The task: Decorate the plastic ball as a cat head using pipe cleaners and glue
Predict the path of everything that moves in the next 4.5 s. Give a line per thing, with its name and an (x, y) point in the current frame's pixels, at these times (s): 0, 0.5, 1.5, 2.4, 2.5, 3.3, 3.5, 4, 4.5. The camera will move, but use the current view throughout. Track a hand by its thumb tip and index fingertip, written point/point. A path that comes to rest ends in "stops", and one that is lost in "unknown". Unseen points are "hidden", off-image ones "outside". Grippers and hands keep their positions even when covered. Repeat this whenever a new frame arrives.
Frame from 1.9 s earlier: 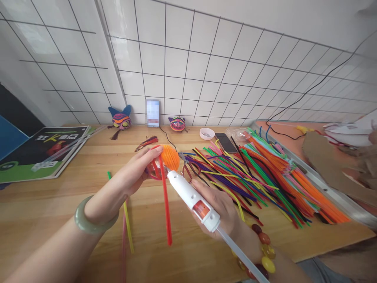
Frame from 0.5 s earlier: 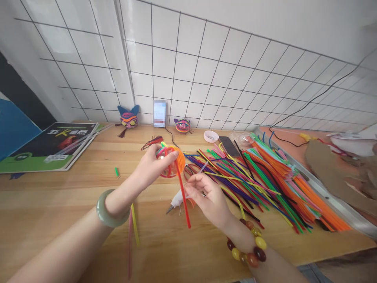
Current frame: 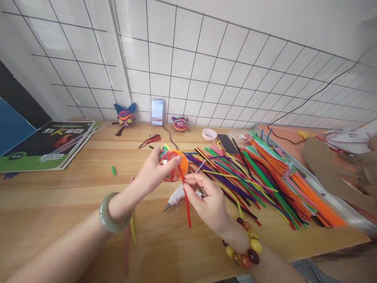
plastic ball decorated with pipe cleaners: (174, 165) (176, 169) (178, 171) (178, 173) (178, 173) (184, 174) (188, 172) (194, 166) (193, 165)
red pipe cleaner: (185, 193) (185, 189) (182, 185) (180, 185) (180, 186) (179, 191) (182, 188) (192, 176) (195, 171)
left hand: (181, 155)/(170, 157) (181, 156)/(172, 162) (181, 156)/(180, 165) (182, 158)/(183, 171) (182, 160)/(183, 172) unknown
right hand: (187, 185)/(185, 179) (188, 187)/(183, 178) (187, 186)/(185, 178) (185, 185)/(186, 173) (184, 185)/(185, 173) (182, 189)/(199, 154) (186, 184)/(204, 152) (199, 172)/(210, 151) (198, 171)/(206, 152)

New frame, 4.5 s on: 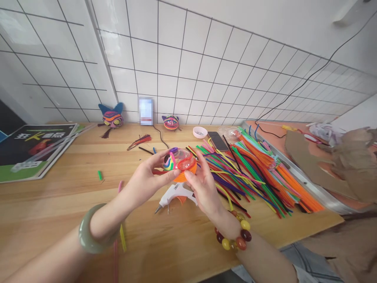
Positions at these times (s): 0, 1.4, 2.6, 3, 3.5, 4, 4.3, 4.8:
plastic ball decorated with pipe cleaners: (182, 164) (183, 164) (182, 167) (182, 166) (182, 165) (183, 163) (177, 160) (153, 155)
red pipe cleaner: (184, 170) (184, 169) (182, 168) (182, 169) (183, 168) (184, 170) (177, 163) (153, 149)
left hand: (183, 169)/(176, 151) (180, 172)/(175, 179) (179, 170)/(174, 177) (180, 172)/(172, 177) (180, 171)/(173, 176) (178, 172)/(168, 177) (165, 165)/(156, 170) (138, 153)/(144, 149)
right hand: (187, 170)/(196, 150) (187, 167)/(196, 152) (183, 167)/(188, 157) (183, 168)/(191, 154) (185, 166)/(193, 153) (185, 172)/(197, 151) (186, 179)/(198, 149) (192, 170)/(199, 154)

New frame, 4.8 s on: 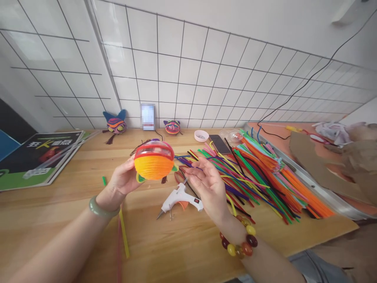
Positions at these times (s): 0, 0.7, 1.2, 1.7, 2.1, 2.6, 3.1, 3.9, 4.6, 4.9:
plastic ball decorated with pipe cleaners: (154, 160) (146, 174) (144, 164) (148, 164) (145, 153) (148, 143) (146, 141) (142, 138) (154, 145) (156, 146)
red pipe cleaner: (154, 155) (145, 175) (144, 159) (147, 160) (145, 147) (148, 137) (146, 137) (142, 133) (153, 139) (157, 140)
red-handled scissors: (180, 176) (180, 176) (180, 176) (180, 176) (180, 176) (180, 176) (175, 172) (188, 147) (162, 169) (163, 168)
left hand: (139, 159)/(145, 155) (133, 163)/(143, 158) (126, 161)/(135, 158) (133, 162)/(144, 156) (130, 154)/(140, 147) (139, 148)/(134, 154) (139, 147)/(135, 153) (134, 144)/(129, 151) (144, 149)/(142, 155) (148, 149)/(146, 154)
right hand: (193, 175)/(200, 159) (174, 180)/(170, 182) (185, 175)/(179, 168) (165, 180)/(154, 169) (202, 146)/(200, 134) (184, 165)/(180, 158) (181, 172)/(176, 162) (186, 144)/(191, 136) (158, 170)/(153, 163) (159, 168)/(155, 167)

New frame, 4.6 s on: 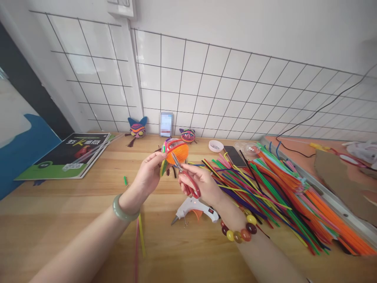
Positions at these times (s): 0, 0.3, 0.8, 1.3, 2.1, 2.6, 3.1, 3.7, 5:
plastic ball decorated with pipe cleaners: (176, 153) (179, 153) (182, 153) (183, 154) (171, 147) (162, 141) (182, 157) (188, 154) (175, 153)
red pipe cleaner: (176, 147) (180, 148) (184, 150) (186, 149) (170, 140) (161, 136) (184, 155) (192, 152) (174, 154)
red-handled scissors: (186, 176) (187, 175) (191, 175) (193, 178) (192, 188) (178, 171) (180, 174) stops
left hand: (168, 155)/(165, 160) (172, 156)/(168, 160) (175, 159)/(171, 165) (176, 161)/(173, 165) (160, 152)/(159, 154) (152, 146)/(150, 150) (171, 155)/(170, 160) (165, 150)/(164, 150) (164, 147)/(173, 146)
right hand: (179, 176)/(173, 168) (181, 174)/(176, 173) (183, 173)/(179, 172) (185, 177)/(177, 177) (185, 185)/(180, 170) (181, 169)/(182, 168) (181, 163)/(187, 142) (186, 158)/(196, 140) (180, 165)/(187, 153)

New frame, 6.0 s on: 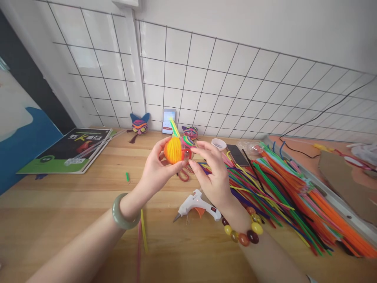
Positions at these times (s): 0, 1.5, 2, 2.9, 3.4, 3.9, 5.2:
plastic ball decorated with pipe cleaners: (178, 150) (177, 150) (176, 148) (185, 157) stops
white hot glue gun: (194, 202) (193, 201) (206, 181) (225, 182) (226, 184) stops
red pipe cleaner: (183, 152) (177, 151) (174, 149) (187, 157) (189, 158) stops
left hand: (187, 162)/(174, 140) (179, 154)/(174, 139) (175, 154)/(172, 137) (184, 171)/(179, 146) (185, 174)/(181, 146) stops
right hand: (193, 161)/(191, 152) (197, 206)/(200, 207) (206, 193)/(211, 197) (219, 194)/(211, 184) (220, 196)/(215, 190) (220, 198)/(217, 193) (221, 198)/(217, 185)

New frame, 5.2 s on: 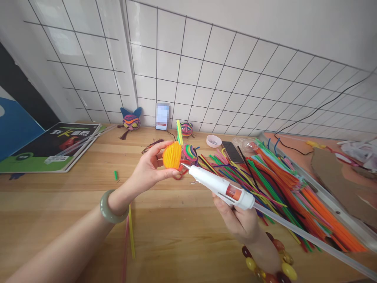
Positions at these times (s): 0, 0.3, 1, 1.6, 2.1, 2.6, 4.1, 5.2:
plastic ball decorated with pipe cleaners: (178, 156) (178, 157) (178, 157) (169, 150) (174, 152) (179, 153) stops
white hot glue gun: (221, 187) (221, 187) (227, 179) (203, 187) (192, 195) stops
red pipe cleaner: (181, 158) (181, 158) (181, 158) (172, 151) (177, 154) (181, 155) stops
left hand: (177, 174)/(172, 143) (177, 173)/(173, 143) (177, 173)/(173, 143) (171, 162)/(164, 139) (176, 167)/(169, 140) (179, 173)/(172, 140) (183, 172)/(177, 141) (184, 170)/(175, 144)
right hand: (213, 200)/(210, 185) (213, 200)/(210, 186) (226, 191)/(212, 191) (209, 181)/(207, 199) (197, 182)/(202, 185) (182, 169)/(199, 136) (182, 166)/(197, 136) (182, 163)/(196, 138)

